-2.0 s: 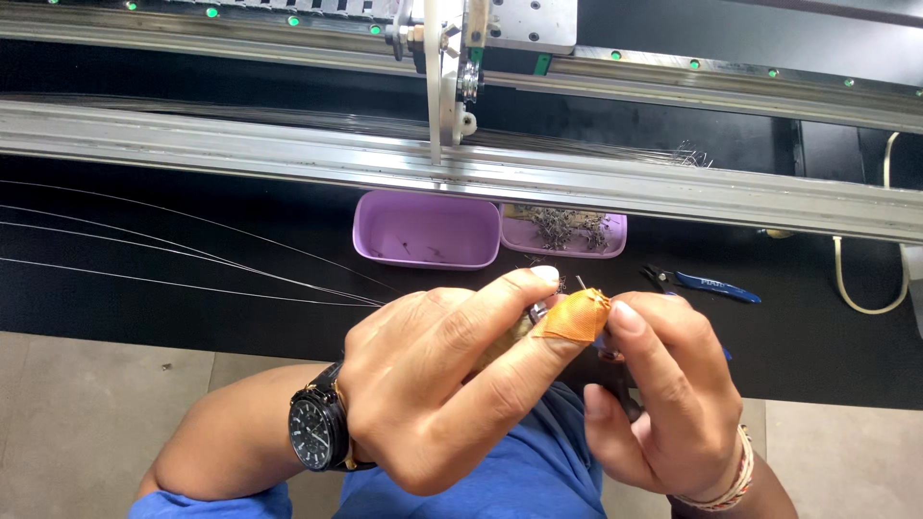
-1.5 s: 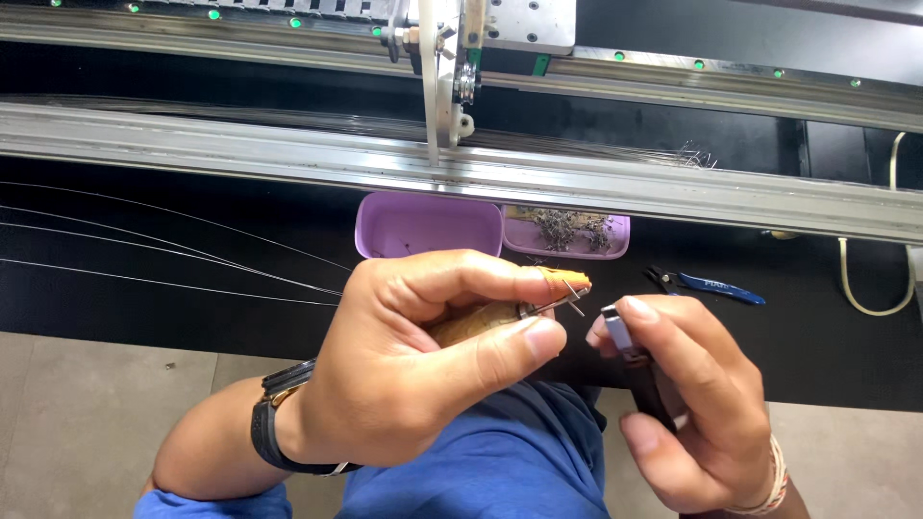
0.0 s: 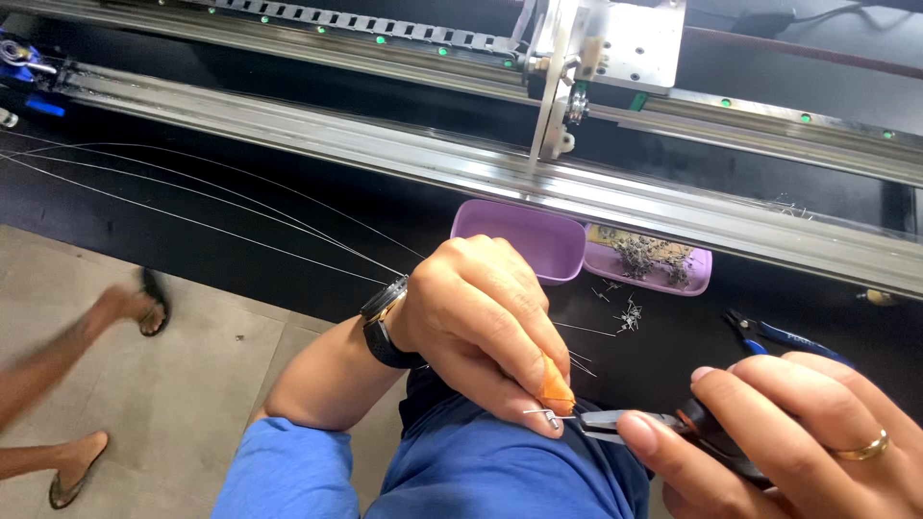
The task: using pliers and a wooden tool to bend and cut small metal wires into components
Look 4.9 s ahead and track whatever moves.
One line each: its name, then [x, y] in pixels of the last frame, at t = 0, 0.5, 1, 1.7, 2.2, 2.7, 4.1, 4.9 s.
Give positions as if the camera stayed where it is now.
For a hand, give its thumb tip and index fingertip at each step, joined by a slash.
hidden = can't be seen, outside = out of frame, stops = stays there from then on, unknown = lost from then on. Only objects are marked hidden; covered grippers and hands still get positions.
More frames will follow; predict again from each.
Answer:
wooden-handled winding tool: [549, 418] [556, 416] [541, 291] [577, 284] [569, 291] [592, 320] hidden hidden
black-handled flat-nose pliers: [675, 427] [666, 420] [687, 379] [686, 355] [813, 368] [836, 423] [756, 451] [708, 376]
blue-handled wire cutters: [772, 339] [772, 339] [772, 339] [772, 339] [772, 339] [806, 375] [746, 378] [816, 357]
small bent wire piece: [548, 414] [554, 413] [603, 361] [670, 289] [651, 297] [666, 322] [657, 360] hidden
left hand: [552, 435]/[557, 395] [561, 434]/[566, 395] [607, 342]/[618, 272] [644, 306]/[662, 281] [639, 318]/[646, 302] [652, 330]/[661, 317] [645, 363]/[634, 361] [506, 260]/[524, 222]
right hand: [689, 440]/[626, 420] [656, 410]/[618, 410] [692, 420]/[694, 348] [675, 399]/[696, 314] [788, 371]/[808, 361] [791, 421]/[823, 394] [728, 432]/[772, 417] [676, 371]/[684, 351]

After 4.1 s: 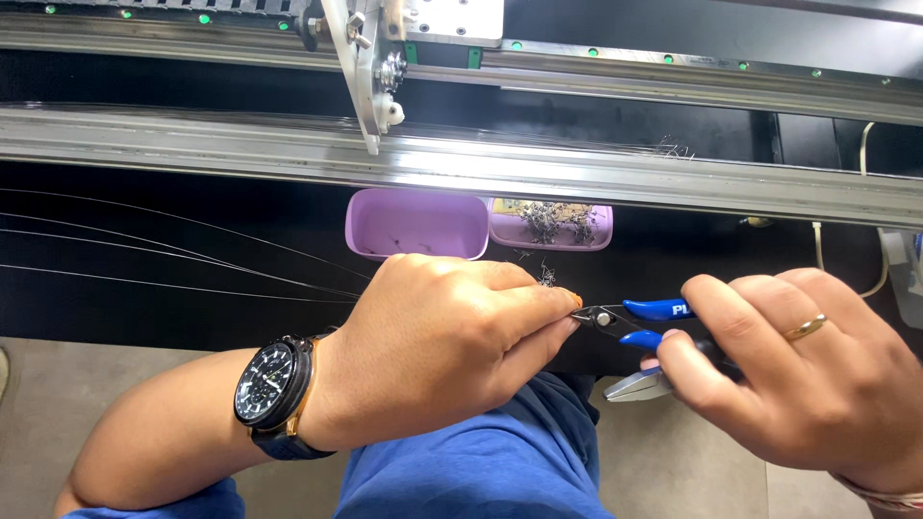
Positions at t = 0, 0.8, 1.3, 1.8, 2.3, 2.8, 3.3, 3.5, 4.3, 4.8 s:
wooden-handled winding tool: hidden hidden hidden hidden [519, 353] [526, 350] [508, 310] [501, 305] [491, 328] [492, 336]
black-handled flat-nose pliers: [675, 376] [632, 312] [538, 273] [681, 286] [685, 389] [698, 399] [676, 308] [637, 331] [632, 362] [616, 371]
blue-handled wire cutters: [646, 323] [669, 287] stops
small bent wire piece: hidden hidden hidden [587, 302] [589, 314] [602, 318] [590, 290] [588, 283] [585, 310] [583, 324]
left hand: [568, 319]/[558, 319] [424, 240]/[435, 198] [479, 304]/[483, 263] [558, 345]/[567, 317] [570, 369]/[587, 310] [583, 363]/[604, 306] [564, 326]/[586, 276] [562, 323]/[584, 271] [551, 345]/[566, 306] [548, 358]/[563, 317]
right hand: [650, 365]/[685, 343] [605, 314]/[609, 294] [548, 281]/[539, 272] [608, 318]/[643, 290] [602, 338]/[662, 351] [614, 336]/[681, 360] [669, 360]/[634, 298] [620, 373]/[649, 278] [659, 424]/[614, 311] [626, 408]/[612, 329]

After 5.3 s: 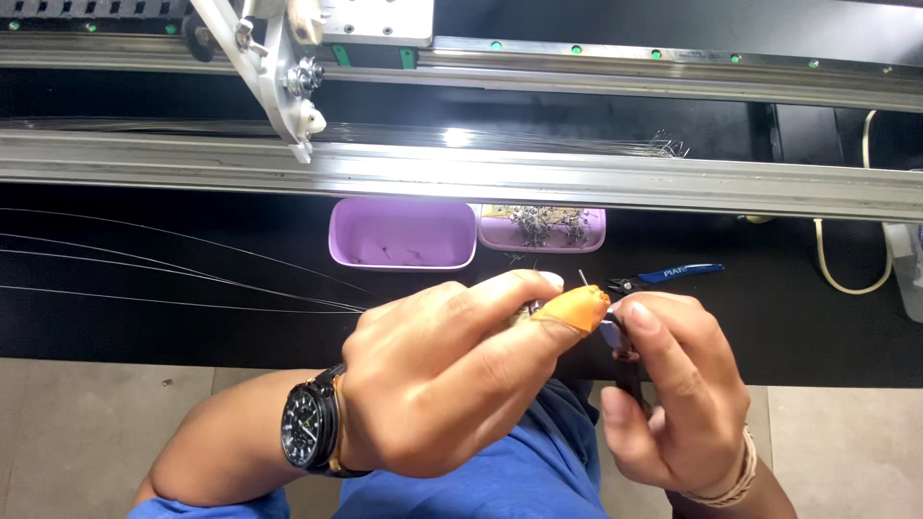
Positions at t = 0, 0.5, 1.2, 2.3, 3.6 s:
wooden-handled winding tool: [522, 314] [522, 327] [503, 331] [477, 402] [450, 263]
black-handled flat-nose pliers: [623, 353] [614, 349] [618, 363] [604, 396] [613, 295]
small bent wire piece: [586, 281] [593, 294] [593, 303] [477, 403] [520, 234]
left hand: [553, 330]/[579, 307] [563, 331]/[568, 282] [564, 350]/[584, 305] [495, 418]/[488, 384] [514, 267]/[519, 231]
right hand: [617, 394]/[639, 318] [604, 383]/[633, 320] [621, 404]/[622, 319] [614, 404]/[570, 398] [619, 339]/[601, 255]

